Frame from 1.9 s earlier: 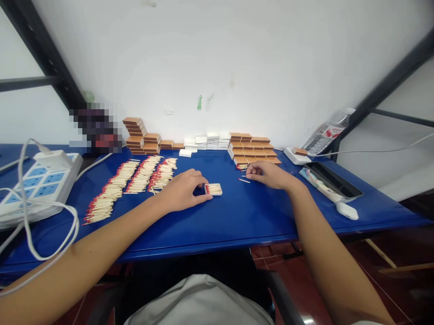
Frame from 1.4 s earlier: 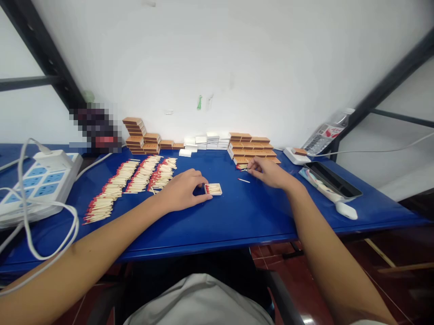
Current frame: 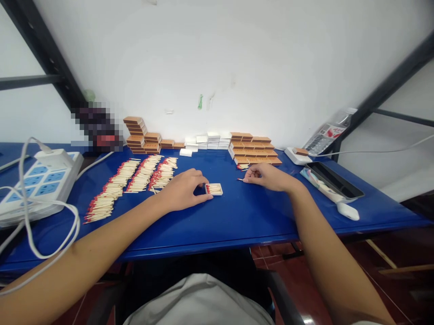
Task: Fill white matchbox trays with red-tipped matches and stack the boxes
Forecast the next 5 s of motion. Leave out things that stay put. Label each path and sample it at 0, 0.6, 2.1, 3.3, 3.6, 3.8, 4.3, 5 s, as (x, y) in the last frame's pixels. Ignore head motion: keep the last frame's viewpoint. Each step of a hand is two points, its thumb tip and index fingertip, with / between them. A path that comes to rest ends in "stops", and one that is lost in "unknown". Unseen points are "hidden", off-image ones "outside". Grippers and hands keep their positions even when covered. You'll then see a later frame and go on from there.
white tray filled with matches: (214, 190) (214, 189) (213, 188) (208, 186) (201, 176) (199, 174) (198, 171) (199, 171)
orange-brown matchbox sleeve: (167, 142) (167, 142) (167, 142) (171, 132) (209, 149) (217, 166) (214, 170) (213, 167)
red-tipped match: (242, 180) (215, 185) hidden hidden hidden hidden hidden hidden
left hand: (213, 196)/(209, 189) (213, 196)/(209, 188) (212, 196)/(208, 189) (207, 193)/(203, 185) (199, 182)/(195, 176) (198, 180)/(192, 175) stops
right hand: (242, 180)/(247, 182) (217, 184)/(219, 186) (215, 178)/(217, 179) (175, 135)/(177, 134) (212, 153)/(214, 153) (218, 174)/(221, 169) (216, 177)/(211, 165) (214, 175)/(210, 164)

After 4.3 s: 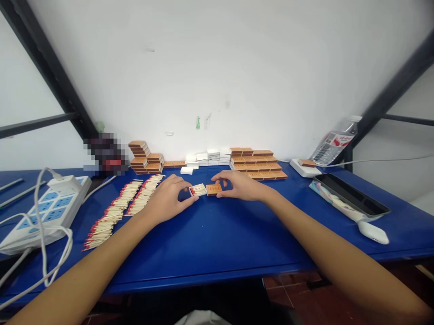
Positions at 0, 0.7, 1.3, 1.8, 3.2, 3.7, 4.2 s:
orange-brown matchbox sleeve: (214, 190) (212, 186) (202, 191) (211, 185) (258, 150) stops
left hand: (197, 197)/(192, 194) (198, 197)/(193, 195) (203, 204)/(196, 195) (206, 207)/(197, 194) (200, 202)/(198, 201) stops
right hand: (216, 196)/(212, 183) (214, 194)/(210, 182) (207, 200)/(203, 188) (216, 190)/(212, 179) (256, 151)/(259, 149) (261, 153)/(267, 151) (262, 153)/(266, 152)

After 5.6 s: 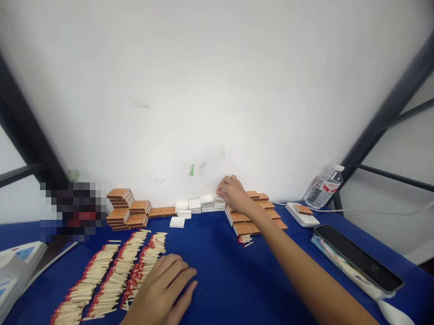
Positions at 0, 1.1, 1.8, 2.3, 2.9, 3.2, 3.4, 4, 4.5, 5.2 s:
white matchbox tray: (219, 195) (194, 266) (196, 266) (194, 272) (193, 269) (195, 266) (196, 267) (204, 273) (204, 278) (204, 273)
red-tipped match: hidden hidden hidden hidden hidden (243, 244) (232, 244) (209, 265) (205, 280) hidden
left hand: (189, 276)/(198, 273) (193, 277)/(194, 262) (195, 282)/(193, 276) (191, 279)/(192, 273) (190, 277)/(191, 260) (189, 274)/(188, 262) (192, 275)/(191, 264) (199, 282)/(197, 270) (201, 286)/(200, 275) (199, 280)/(198, 267)
right hand: (218, 191)/(218, 194) (200, 269)/(197, 278) (208, 249)/(210, 254) (224, 230)/(225, 232) (250, 248)/(254, 244) (247, 249)/(251, 249) (236, 251)/(239, 251) (216, 273)/(220, 272) (215, 281)/(216, 284) (227, 256)/(232, 253)

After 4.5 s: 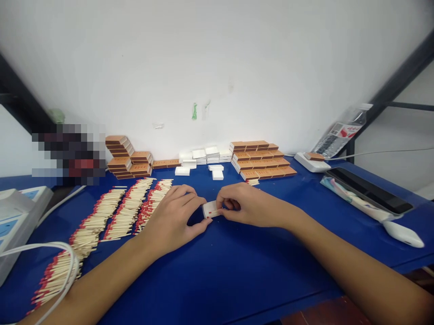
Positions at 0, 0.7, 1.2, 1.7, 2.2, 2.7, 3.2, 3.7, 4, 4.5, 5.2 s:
red-tipped match: hidden hidden (252, 191) (244, 193) (210, 214) hidden hidden hidden hidden hidden hidden
red-tipped match: hidden hidden hidden hidden hidden hidden (251, 186) (226, 193) (212, 213) hidden hidden
right hand: (223, 212)/(224, 214) (233, 195)/(238, 194) (251, 195)/(259, 194) (243, 195)/(250, 195) (215, 208)/(217, 209) (251, 187)/(255, 187) (250, 191)/(256, 190) (225, 201)/(229, 198) (212, 213)/(217, 212) (252, 186)/(256, 187) (247, 191)/(252, 192)

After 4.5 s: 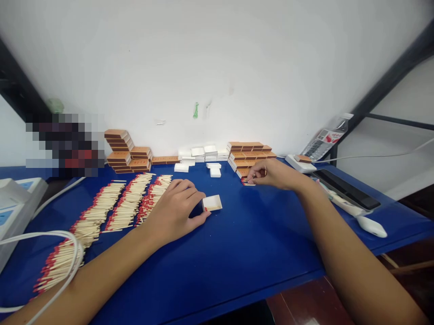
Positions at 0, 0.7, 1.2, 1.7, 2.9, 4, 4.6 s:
red-tipped match: (250, 185) (242, 184) (246, 187) (233, 189) hidden hidden hidden
right hand: (247, 183)/(250, 184) (243, 187)/(247, 189) (246, 189)/(250, 189) (234, 192)/(239, 193) (246, 187)/(249, 186) (254, 190)/(257, 190) (247, 189)/(252, 190)

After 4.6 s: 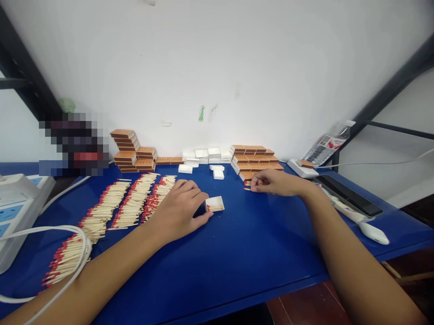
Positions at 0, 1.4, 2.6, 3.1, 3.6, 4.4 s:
red-tipped match: (248, 190) (216, 204) hidden hidden hidden hidden
right hand: (250, 192)/(254, 193) (220, 200)/(223, 203) (239, 180)/(241, 184) (252, 187)/(255, 188) (252, 189)/(255, 191) (249, 191)/(251, 193)

